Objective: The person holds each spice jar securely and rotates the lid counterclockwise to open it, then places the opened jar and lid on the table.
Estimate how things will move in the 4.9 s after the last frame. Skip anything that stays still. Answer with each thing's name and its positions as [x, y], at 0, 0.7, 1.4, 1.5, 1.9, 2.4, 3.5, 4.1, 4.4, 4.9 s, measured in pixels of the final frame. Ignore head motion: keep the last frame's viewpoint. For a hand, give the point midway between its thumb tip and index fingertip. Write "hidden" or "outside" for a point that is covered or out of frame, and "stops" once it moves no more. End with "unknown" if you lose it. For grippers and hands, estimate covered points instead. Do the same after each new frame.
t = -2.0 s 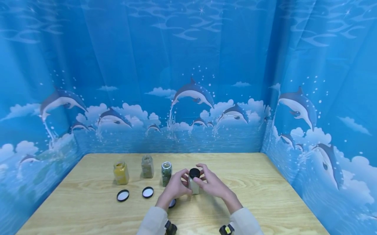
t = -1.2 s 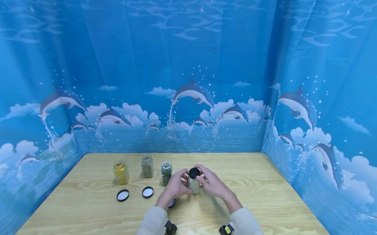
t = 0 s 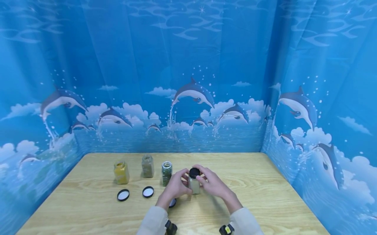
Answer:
black spice jar lid: [194, 172] [195, 173] [195, 172] [195, 172] [195, 173] [195, 173] [200, 168] [209, 167] [212, 166] [216, 174]
right hand: [193, 172] [193, 173] [194, 174] [194, 174] [193, 174] [193, 174] [198, 169] [207, 168] [208, 168] [212, 176]

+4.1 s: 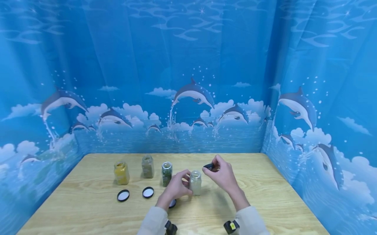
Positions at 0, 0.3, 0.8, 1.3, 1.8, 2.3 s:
black spice jar lid: [209, 167] [212, 167] [216, 174] [211, 180] [206, 182] [206, 182]
right hand: [207, 169] [208, 169] [212, 176] [208, 183] [204, 185] [203, 184]

